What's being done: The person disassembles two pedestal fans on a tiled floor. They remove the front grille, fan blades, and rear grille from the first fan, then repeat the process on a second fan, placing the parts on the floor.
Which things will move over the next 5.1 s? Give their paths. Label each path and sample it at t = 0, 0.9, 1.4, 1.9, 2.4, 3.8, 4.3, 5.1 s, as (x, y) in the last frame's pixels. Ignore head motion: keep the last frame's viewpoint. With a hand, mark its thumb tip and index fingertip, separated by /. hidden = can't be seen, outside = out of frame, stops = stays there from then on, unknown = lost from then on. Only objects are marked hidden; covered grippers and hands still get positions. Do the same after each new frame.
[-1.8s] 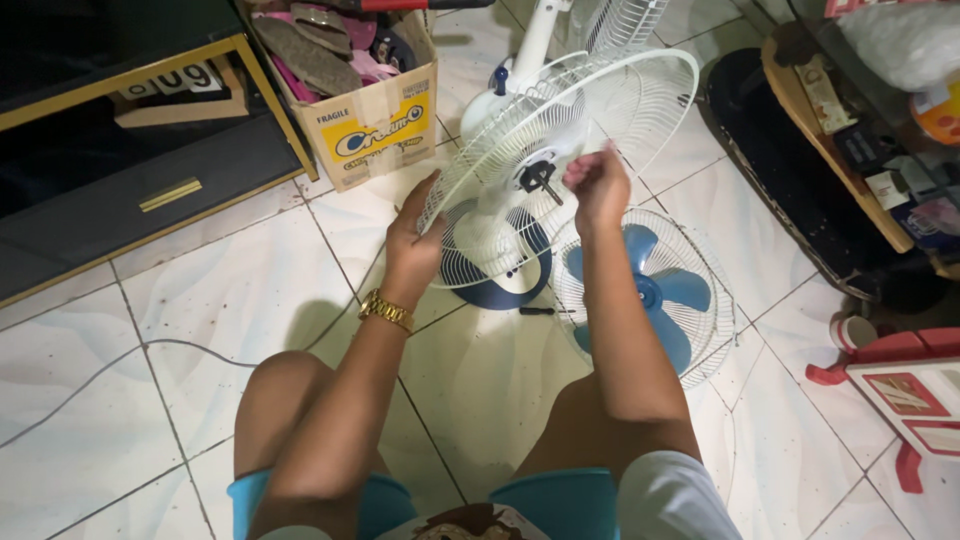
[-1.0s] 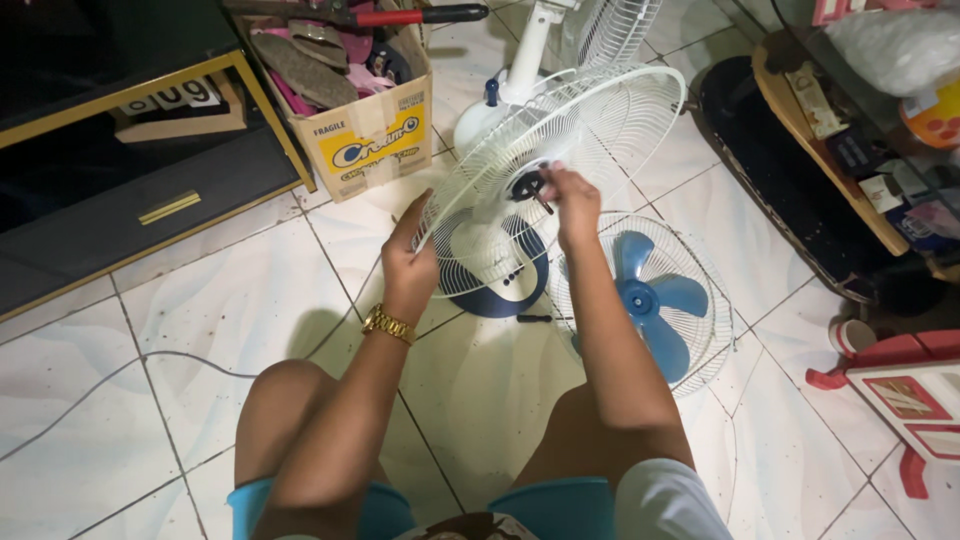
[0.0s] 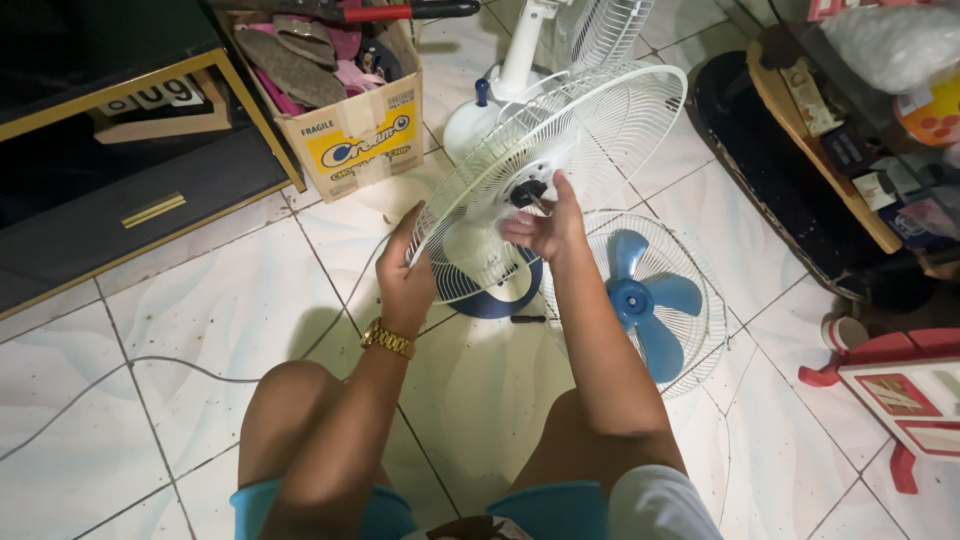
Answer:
white rear fan grille: (545, 177) (610, 224) (640, 279) (625, 288) (630, 295) stops
black grille lock nut: (528, 193) (576, 268) (646, 327) (637, 314) (622, 291) hidden (611, 351) (611, 351)
left hand: (422, 245)/(421, 204) (465, 282)/(477, 253) (553, 293)/(551, 269) (550, 323)/(540, 314) (536, 311)/(533, 319) (498, 239)/(501, 238) (516, 199)/(518, 209) (530, 232)/(529, 238)
right hand: (565, 177)/(541, 195) (595, 251)/(598, 248) (649, 313)/(652, 315) (609, 314)/(634, 314) (590, 295)/(608, 292) (563, 176)/(546, 185) (556, 260)/(556, 268) (572, 195)/(569, 197)

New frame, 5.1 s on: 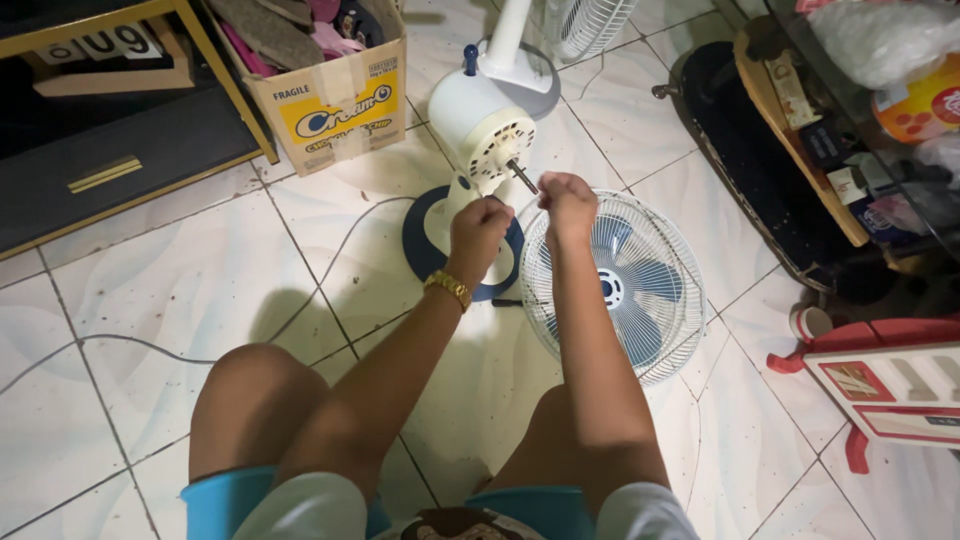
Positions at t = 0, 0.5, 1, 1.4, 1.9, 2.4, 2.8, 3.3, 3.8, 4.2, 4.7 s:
left hand: (509, 211)/(508, 218) (497, 189)/(500, 198) (503, 167)/(499, 174) (470, 180)/(466, 192) (468, 211)/(466, 220) (471, 215)/(472, 221) (511, 180)/(515, 194) (457, 195)/(463, 200) (490, 172)/(492, 185) (487, 161)/(480, 173) (440, 170)/(439, 181)
right hand: (553, 177)/(550, 179) (522, 281)/(512, 271) (540, 172)/(530, 170) (538, 167)/(533, 164) (536, 156)/(534, 165) (565, 165)/(559, 171) (562, 180)/(558, 180) (521, 276)/(515, 276) (506, 257)/(498, 258) (503, 251)/(494, 256) (520, 237)/(510, 240)

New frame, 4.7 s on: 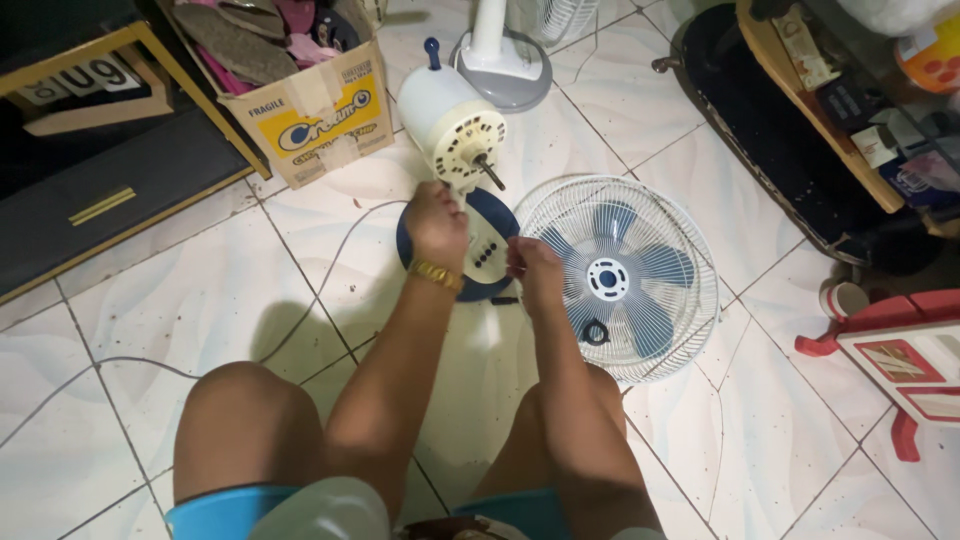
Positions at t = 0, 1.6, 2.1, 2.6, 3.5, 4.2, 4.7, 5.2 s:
fan body with navy base: (454, 177) (454, 177) (454, 177) (454, 177) (454, 177) (456, 180) (464, 196) (448, 195)
left hand: (435, 180)/(434, 192) (459, 226)/(468, 231) (459, 237)/(468, 240) (476, 236)/(479, 226) (440, 206)/(433, 199) (463, 195)/(433, 164) (479, 157)/(473, 123) (461, 219)/(422, 183)
right hand: (524, 241)/(514, 244) (527, 157)/(537, 169) (538, 152)/(532, 153) (517, 260)/(518, 262) (512, 262)/(506, 260) (544, 243)/(531, 254) (517, 252)/(510, 258) (511, 263)/(518, 247)

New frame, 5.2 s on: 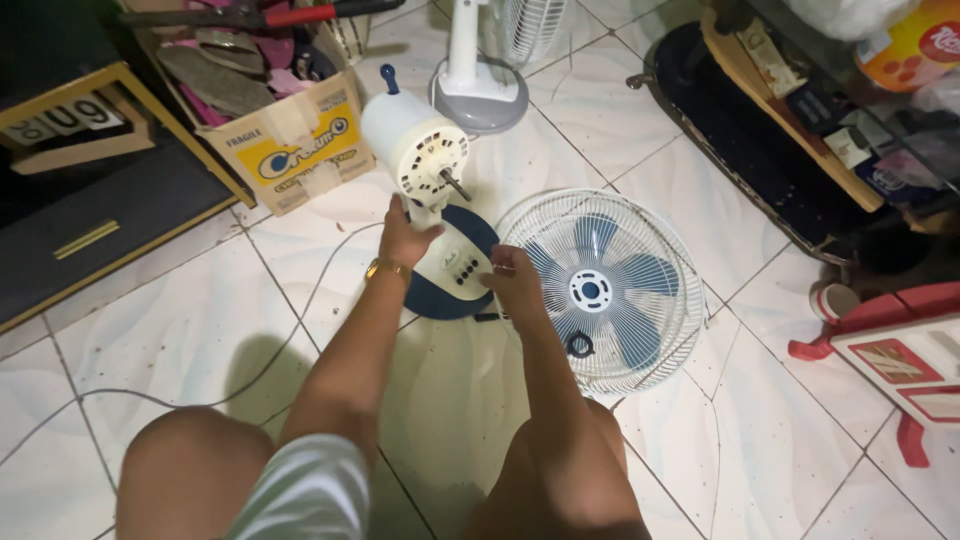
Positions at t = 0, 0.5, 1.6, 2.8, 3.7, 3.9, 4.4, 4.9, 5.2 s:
fan body with navy base: (425, 204) (426, 204) (245, 284) (232, 276) stops
white fan with gray base: (480, 52) (480, 52) (480, 52) (480, 52) (537, 17) (547, 20) (527, 44) (491, 95) (515, 84)
left hand: (440, 229)/(402, 195) (441, 217)/(411, 194) (353, 320)/(334, 326) (478, 160)/(454, 150) (512, 47)/(486, 12) (516, 44)/(502, 17) (487, 84)/(486, 48) (458, 95)/(460, 90) (420, 82)/(430, 109)
right hand: (487, 269)/(495, 254) (490, 262)/(484, 261) (443, 298)/(463, 309) (577, 199)/(569, 189) (590, 150)/(571, 152) (594, 146)/(585, 148) (630, 120)/(644, 120) (505, 200)/(526, 174) (491, 187)/(518, 154)

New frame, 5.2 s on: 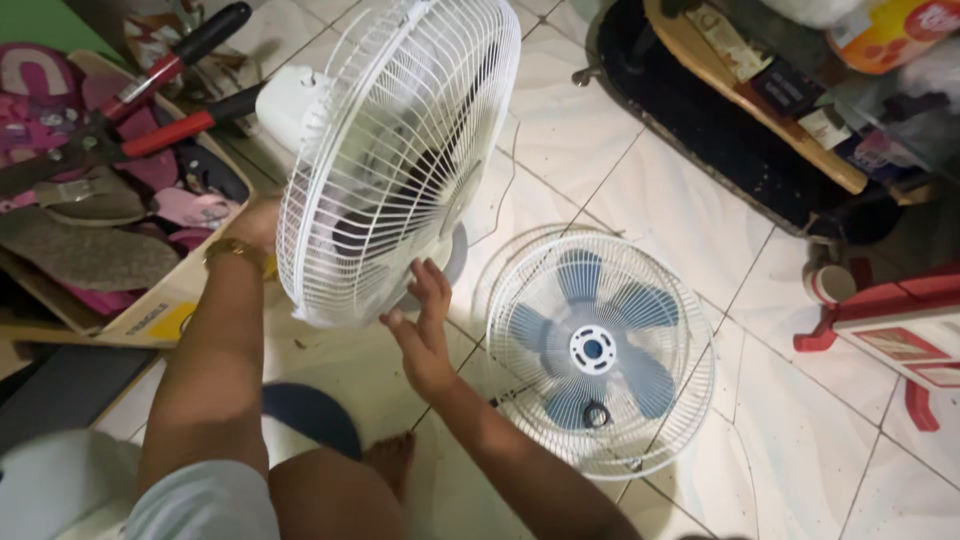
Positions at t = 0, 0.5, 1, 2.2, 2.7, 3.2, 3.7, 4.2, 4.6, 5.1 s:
white fan with gray base: (390, 168) (367, 168) (377, 265) (312, 257) (312, 257) (312, 257) (312, 257) (294, 184) (326, 184) (314, 179)
black screwdriver: (502, 397) (502, 397) (502, 397) (502, 397) (428, 398) (260, 398) (203, 343) (154, 371) (114, 347) (231, 399)
left hand: (292, 168)/(319, 187) (356, 186)/(240, 89) (330, 234)/(302, 216) (426, 369)/(418, 350) (368, 374)/(345, 368) (223, 326)/(228, 314) (232, 321)/(245, 311) (231, 328)/(225, 315) (202, 324)/(201, 307) (291, 345)/(282, 323)
right hand: (391, 313)/(414, 259) (328, 301)/(350, 248) (453, 342)/(437, 348) (537, 367)/(529, 362) (436, 371)/(442, 361) (295, 377)/(295, 348) (227, 340)/(198, 340) (226, 315)/(179, 253) (224, 307)/(180, 229) (307, 288)/(302, 265)

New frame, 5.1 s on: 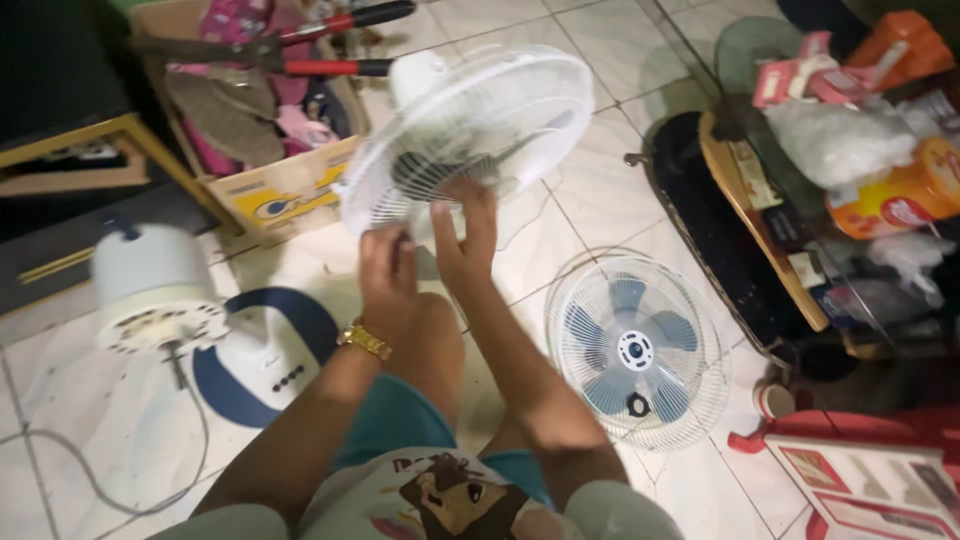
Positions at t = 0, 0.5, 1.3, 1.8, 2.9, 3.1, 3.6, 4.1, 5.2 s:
white fan with gray base: (465, 147) (465, 147) (466, 134) (436, 129) (395, 168) (395, 168) (436, 151) (458, 153) (488, 141)
black screwdriver: (399, 247) (562, 231) (578, 102) (546, 108) (517, 211) (508, 221) (497, 225) (487, 264) hidden
left hand: (404, 246)/(404, 227) (560, 245)/(559, 231) (532, 126)/(513, 55) (526, 126)/(508, 61) (458, 248)/(459, 241) (384, 265)/(395, 264) (358, 219)/(378, 210) (363, 220)/(381, 207) (380, 262)/(385, 262)
right hand: (439, 207)/(444, 190) (565, 241)/(556, 224) (581, 103)/(584, 106) (560, 109)/(555, 112) (504, 217)/(505, 219) (499, 209)/(498, 211) (491, 212)/(487, 213) (481, 257)/(472, 258) (470, 254)/(465, 246)

